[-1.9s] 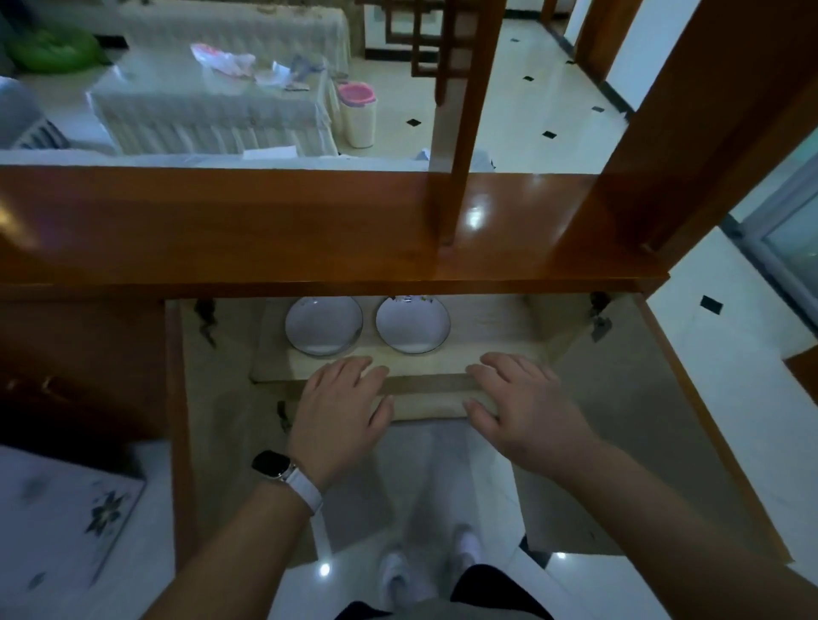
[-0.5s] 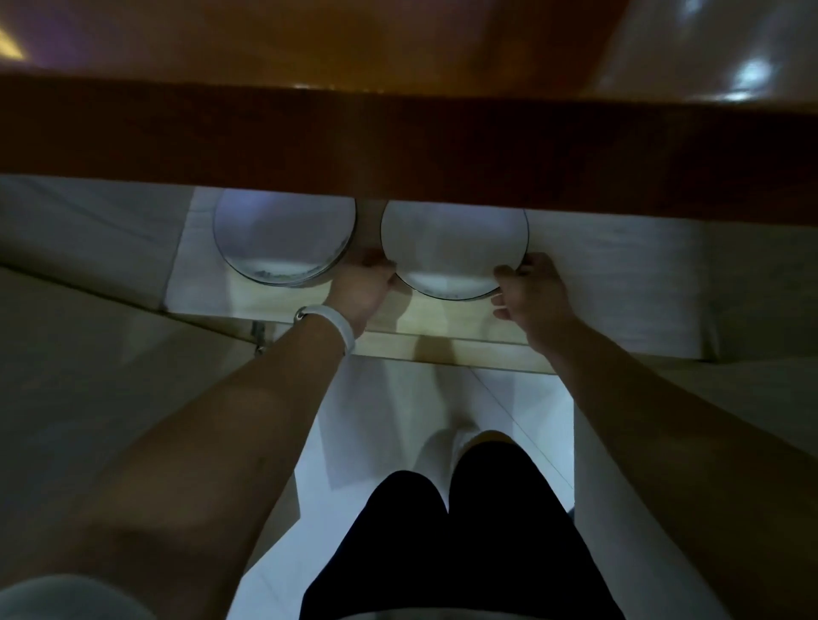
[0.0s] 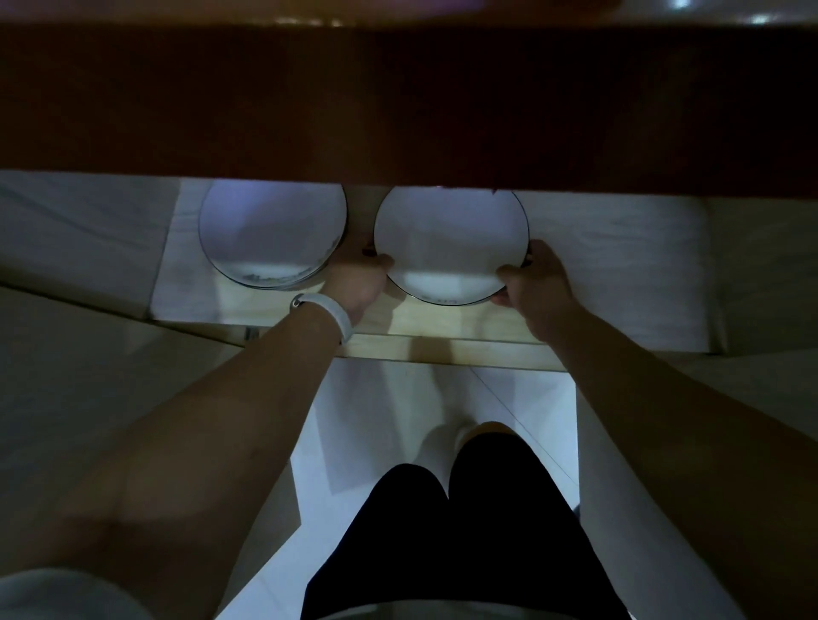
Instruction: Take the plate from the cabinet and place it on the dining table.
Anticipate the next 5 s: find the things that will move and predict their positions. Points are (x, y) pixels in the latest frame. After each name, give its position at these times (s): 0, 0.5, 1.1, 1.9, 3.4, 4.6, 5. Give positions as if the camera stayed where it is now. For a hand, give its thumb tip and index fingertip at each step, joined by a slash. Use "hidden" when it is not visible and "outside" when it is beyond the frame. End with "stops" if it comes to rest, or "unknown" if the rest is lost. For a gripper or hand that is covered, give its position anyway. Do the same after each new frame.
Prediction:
white plate with colorful cartoon figures: (451, 240) (469, 302) (533, 556) hidden hidden hidden hidden
left hand: (390, 263)/(402, 238) (388, 339)/(384, 315) (336, 570)/(347, 475) unknown
right hand: (498, 272)/(502, 247) (541, 347)/(536, 310) outside/(702, 566) unknown

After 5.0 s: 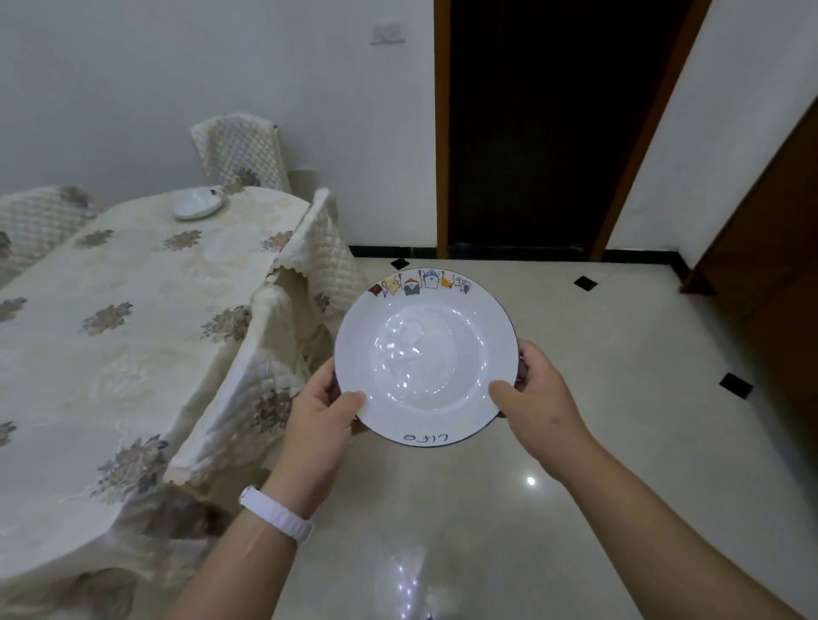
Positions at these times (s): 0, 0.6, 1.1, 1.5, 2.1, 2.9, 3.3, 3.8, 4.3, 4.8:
white plate with colorful cartoon figures: (426, 357) (435, 253) (418, 183) (405, 158) (360, 145) (245, 174) (228, 208) (235, 244) (236, 252) (232, 252)
left hand: (360, 397)/(365, 353) (390, 274)/(394, 248) (381, 201)/(383, 180) (378, 170)/(377, 152) (344, 153)/(337, 136) (234, 187)/(220, 173) (220, 219)/(203, 211) (232, 254)/(215, 245) (233, 258)/(217, 251) (224, 248)/(210, 254)
right hand: (497, 388)/(486, 346) (480, 268)/(475, 239) (455, 192)/(452, 169) (437, 162)/(432, 144) (391, 143)/(382, 123) (275, 160)/(262, 152) (256, 189)/(241, 184) (257, 224)/(245, 225) (258, 232)/(247, 233) (249, 218)/(245, 221)

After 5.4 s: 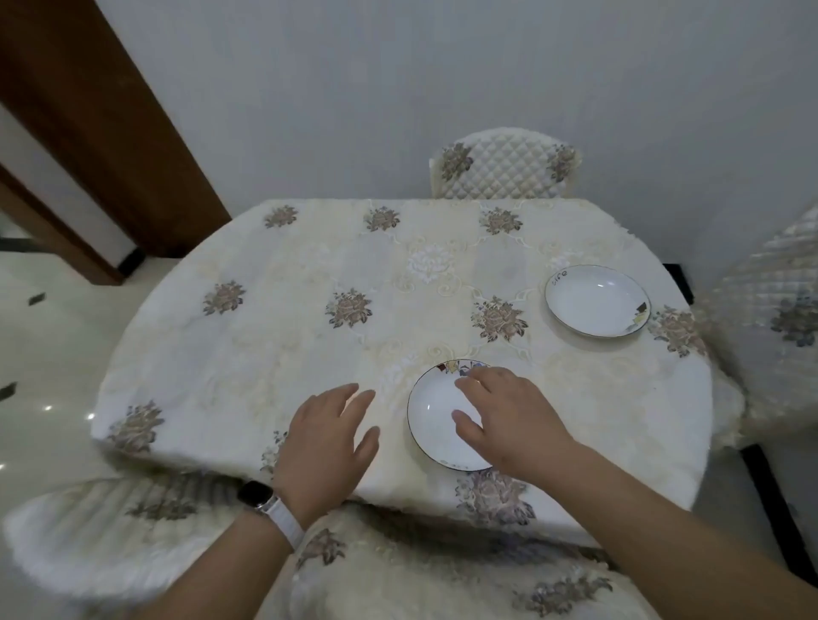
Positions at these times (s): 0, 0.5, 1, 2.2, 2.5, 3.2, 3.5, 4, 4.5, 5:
left hand: (373, 430)/(365, 402) (207, 508)/(206, 467) outside outside outside outside outside outside outside outside
right hand: (460, 413)/(465, 395) (289, 470)/(297, 435) outside outside outside outside outside outside outside outside

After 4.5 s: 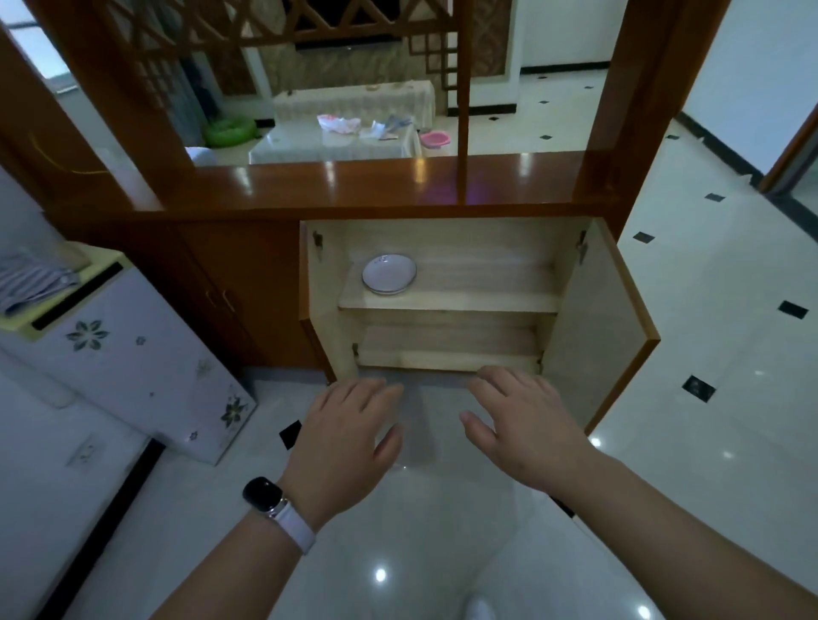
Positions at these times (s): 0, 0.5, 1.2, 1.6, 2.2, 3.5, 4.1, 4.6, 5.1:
white plate with gray and yellow cats: (389, 272) (389, 272) (389, 272) (389, 272) (389, 272) (388, 272) (389, 271) (393, 270) (418, 267)
left hand: (396, 426)/(393, 394) (408, 341)/(406, 323) (372, 248)/(374, 243) (378, 253)/(377, 252) (382, 286)/(377, 289) (368, 282)/(364, 281) (370, 285)/(367, 285) (375, 285)/(367, 275) (393, 287)/(392, 264)
right hand: (467, 415)/(472, 394) (467, 328)/(476, 324) (401, 241)/(412, 241) (400, 243)/(410, 247) (414, 274)/(419, 273) (406, 279)/(411, 280) (411, 279)/(412, 269) (417, 281)/(420, 270) (447, 282)/(448, 267)

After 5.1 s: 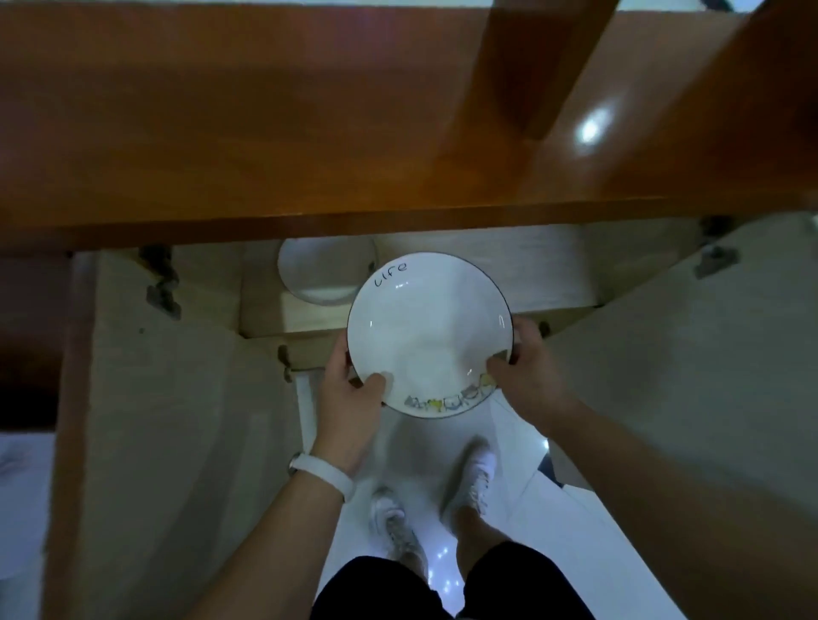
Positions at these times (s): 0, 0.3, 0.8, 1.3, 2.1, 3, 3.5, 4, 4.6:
white plate with gray and yellow cats: (429, 335) (573, 377) outside outside hidden hidden hidden hidden hidden
left hand: (378, 381)/(365, 325) (486, 414)/(500, 348) outside outside unknown
right hand: (494, 360)/(491, 326) (626, 415)/(638, 371) outside outside unknown

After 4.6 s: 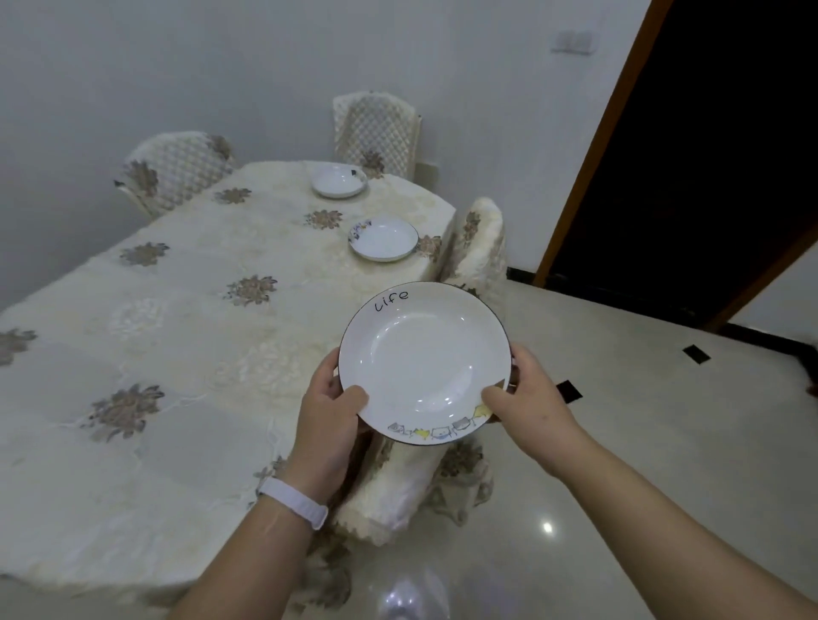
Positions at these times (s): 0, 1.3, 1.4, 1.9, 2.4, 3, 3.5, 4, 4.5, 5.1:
white plate with gray and yellow cats: (424, 363) (313, 321) (308, 327) (294, 341) (284, 361) (283, 360) (287, 357) (287, 357) (287, 357) hidden
left hand: (363, 399)/(362, 346) (304, 368)/(268, 347) (301, 376)/(264, 357) (286, 382)/(259, 352) (276, 401)/(253, 383) (272, 398)/(254, 383) (289, 385)/(268, 384) (352, 403)/(322, 412) (426, 528)/(385, 561) unknown
right hand: (489, 390)/(485, 343) (354, 305)/(330, 287) (350, 310)/(328, 293) (333, 328)/(317, 317) (321, 345)/(308, 333) (321, 343)/(310, 336) (321, 316)/(301, 310) (357, 336)/(328, 348) (403, 434)/(372, 443) outside

